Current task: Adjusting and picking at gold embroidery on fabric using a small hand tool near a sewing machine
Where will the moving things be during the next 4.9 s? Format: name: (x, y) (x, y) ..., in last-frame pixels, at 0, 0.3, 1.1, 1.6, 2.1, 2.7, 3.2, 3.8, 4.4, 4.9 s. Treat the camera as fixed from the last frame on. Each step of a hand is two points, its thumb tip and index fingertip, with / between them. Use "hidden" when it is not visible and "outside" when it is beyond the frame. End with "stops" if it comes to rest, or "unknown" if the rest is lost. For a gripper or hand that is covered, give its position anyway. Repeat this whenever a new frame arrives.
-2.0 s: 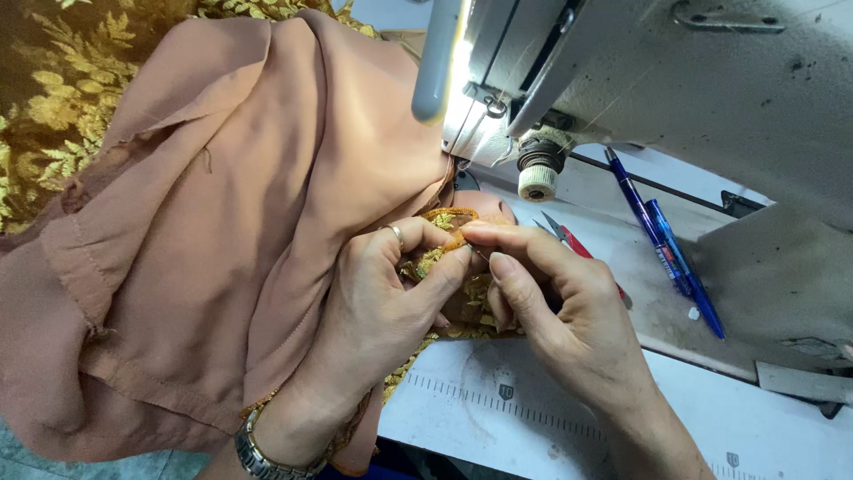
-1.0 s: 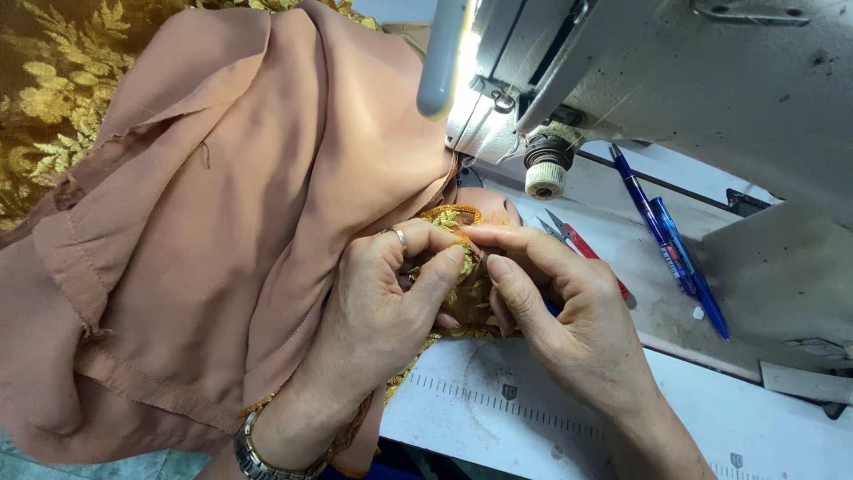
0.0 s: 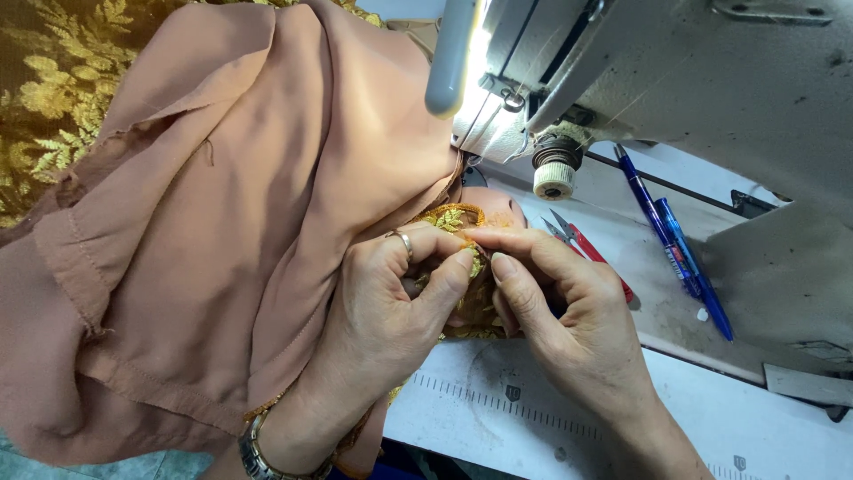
blue-handled seam ripper: (552, 307) (543, 311) (559, 268) (574, 271) (559, 309) (558, 308) (556, 309) (557, 289) (558, 272) (571, 275)
left hand: (468, 252)/(481, 266) (471, 261)/(481, 278) (479, 265)/(478, 274) (478, 246)/(470, 268) (463, 240)/(482, 262) (464, 241)/(480, 262) (469, 246)/(479, 267) (489, 268)/(483, 307) (487, 259)/(492, 272) (454, 227)/(459, 252)
right hand: (500, 262)/(466, 236) (487, 263)/(469, 253) (510, 254)/(507, 260) (537, 251)/(529, 218) (502, 265)/(473, 238) (500, 262)/(471, 241) (500, 264)/(474, 240) (494, 259)/(506, 290) (505, 259)/(505, 257) (517, 261)/(518, 270)

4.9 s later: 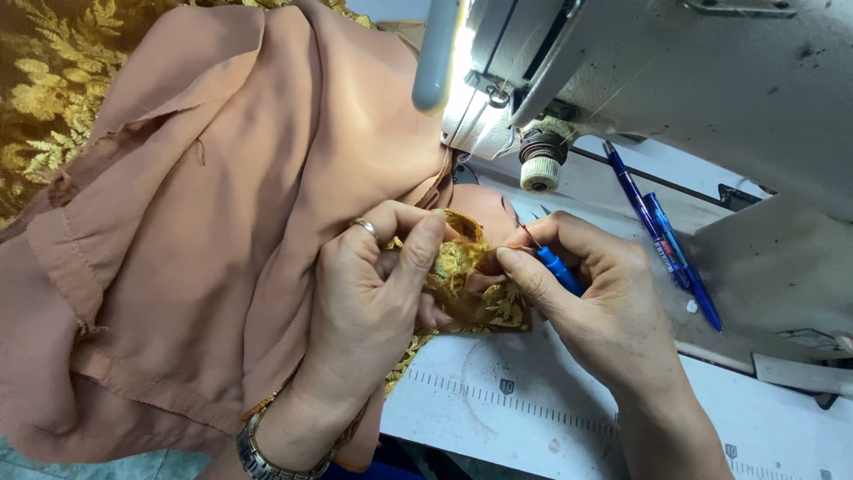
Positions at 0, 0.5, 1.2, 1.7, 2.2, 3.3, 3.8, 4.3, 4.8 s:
blue-handled seam ripper: (556, 267) (556, 270) (569, 269) (583, 276) (563, 297) (542, 297) (586, 275) (581, 276) (575, 280)
left hand: (441, 221)/(447, 245) (451, 227)/(442, 227) (471, 276)/(466, 272) (447, 264)/(454, 255) (447, 266)/(447, 264) (453, 262)/(441, 284) (435, 265)/(438, 279) (445, 268)/(437, 280) (440, 262)/(436, 283)
right hand: (503, 254)/(505, 263) (497, 258)/(498, 269) (504, 256)/(504, 251) (525, 261)/(526, 258) (508, 291)/(518, 295) (482, 287)/(483, 265) (534, 255)/(545, 252) (535, 260)/(546, 251) (511, 271)/(531, 233)

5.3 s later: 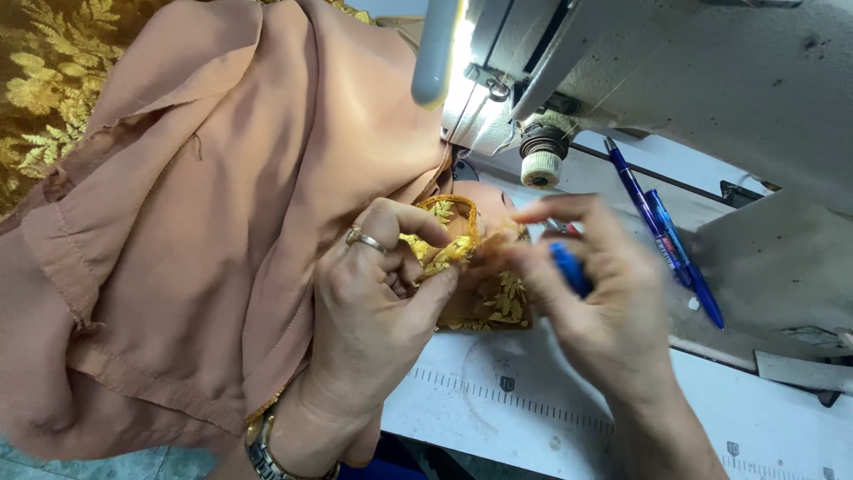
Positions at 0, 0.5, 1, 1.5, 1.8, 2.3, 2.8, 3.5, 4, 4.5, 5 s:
blue-handled seam ripper: (569, 268) (554, 262) (550, 281) (545, 305) (544, 305) (545, 304) (545, 303) (544, 304) (542, 303) (537, 303) (539, 286)
left hand: (438, 268)/(436, 250) (472, 274)/(478, 259) (460, 242)/(457, 259) (443, 228)/(462, 268) (456, 240)/(462, 261) (451, 235)/(452, 267) (451, 242)/(456, 265) (455, 249)/(461, 259) (456, 251)/(464, 261) (458, 251)/(465, 262) (472, 275)/(479, 291)
right hand: (507, 251)/(518, 224) (515, 240)/(508, 247) (501, 266)/(463, 246) (489, 270)/(459, 232) (486, 267)/(458, 231) (484, 272)/(465, 237) (488, 271)/(463, 241) (487, 268)/(463, 242) (486, 266)/(459, 243) (483, 267)/(463, 246) (477, 254)/(487, 286)

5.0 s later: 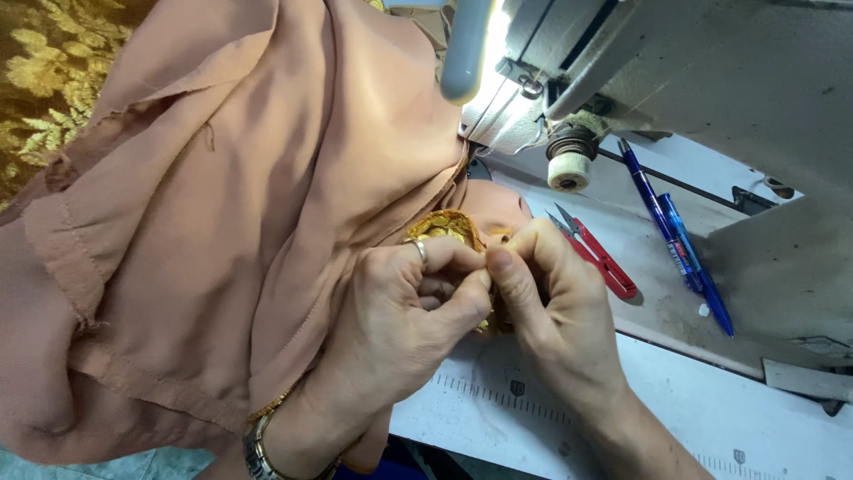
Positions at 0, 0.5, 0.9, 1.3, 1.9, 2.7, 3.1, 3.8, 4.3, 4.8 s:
blue-handled seam ripper: (558, 288) (559, 272) (523, 243) (565, 306) (565, 305) (562, 307) (561, 307) (561, 309) (562, 290) (562, 273)
left hand: (489, 274)/(495, 291) (481, 260)/(483, 271) (477, 248)/(466, 262) (466, 241)/(471, 258) (468, 246)/(475, 261) (475, 252)/(483, 257) (474, 251)/(481, 262) (475, 255)/(485, 263) (482, 279)/(489, 295) (479, 259)/(480, 271)
right hand: (494, 254)/(503, 286) (504, 255)/(509, 262) (536, 252)/(507, 218) (505, 268)/(479, 233) (504, 267)/(477, 237) (507, 266)/(477, 244) (503, 266)/(477, 243) (504, 271)/(474, 242) (492, 256)/(508, 291) (508, 255)/(505, 260)

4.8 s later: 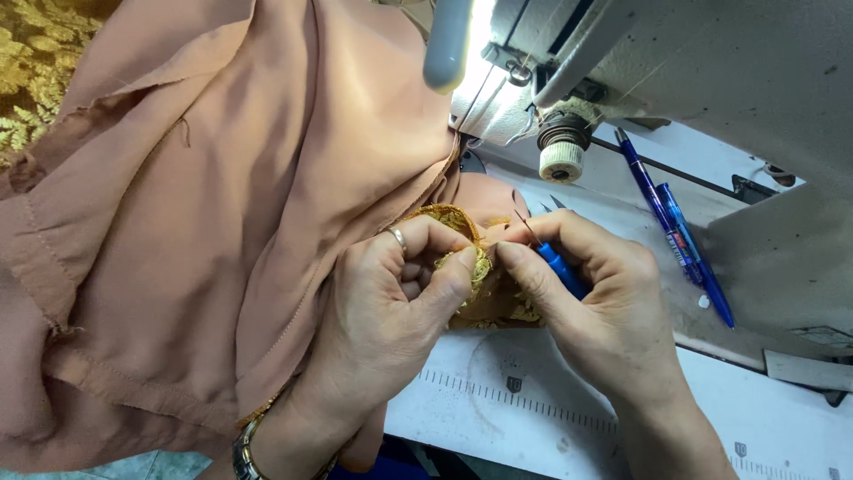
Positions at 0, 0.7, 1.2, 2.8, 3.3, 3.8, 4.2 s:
peach garment with gold embroidered lace: (257, 193) (258, 197) (259, 197) (292, 138) (293, 117) (308, 115) (259, 127)
blue-handled seam ripper: (558, 267) (564, 304) (563, 303) (560, 200) (568, 173) (572, 162) (547, 196)
left hand: (473, 254)/(474, 267) (457, 237)/(461, 257) (458, 240)/(461, 261) unknown
right hand: (502, 250)/(500, 254) (501, 265)/(470, 232) (498, 268)/(469, 237) (497, 235)/(517, 204) (540, 196)/(530, 192) (544, 179)/(538, 178) (521, 208)/(518, 213)

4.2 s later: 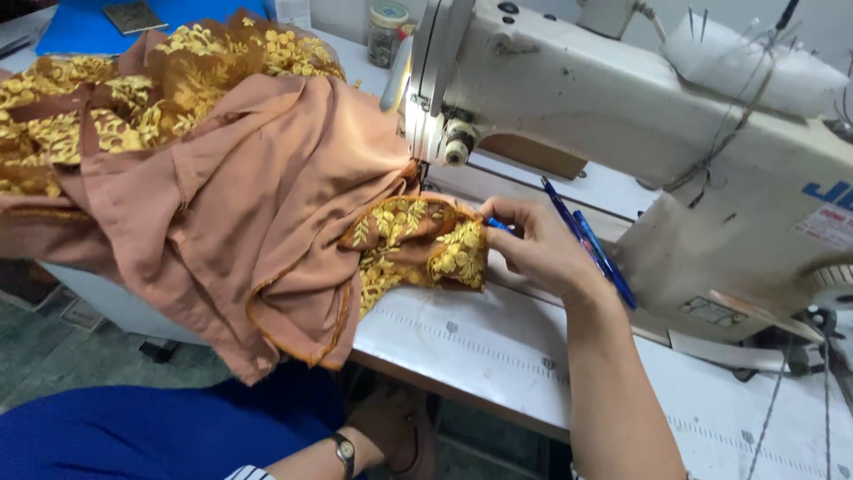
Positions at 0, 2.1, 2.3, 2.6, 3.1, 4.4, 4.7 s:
peach garment with gold embroidered lace: (269, 177) (195, 227) (192, 226) (190, 227) (201, 227) (164, 254) (189, 191)
blue-handled seam ripper: (500, 225) (519, 284) (516, 286) (519, 305) (513, 293) (553, 276) (575, 256)
right hand: (480, 236)/(478, 240) (493, 295)/(453, 265) (477, 299)/(449, 250) (470, 298)/(443, 276) (458, 315)/(453, 281) (513, 279)/(498, 269) (534, 254)/(522, 246)

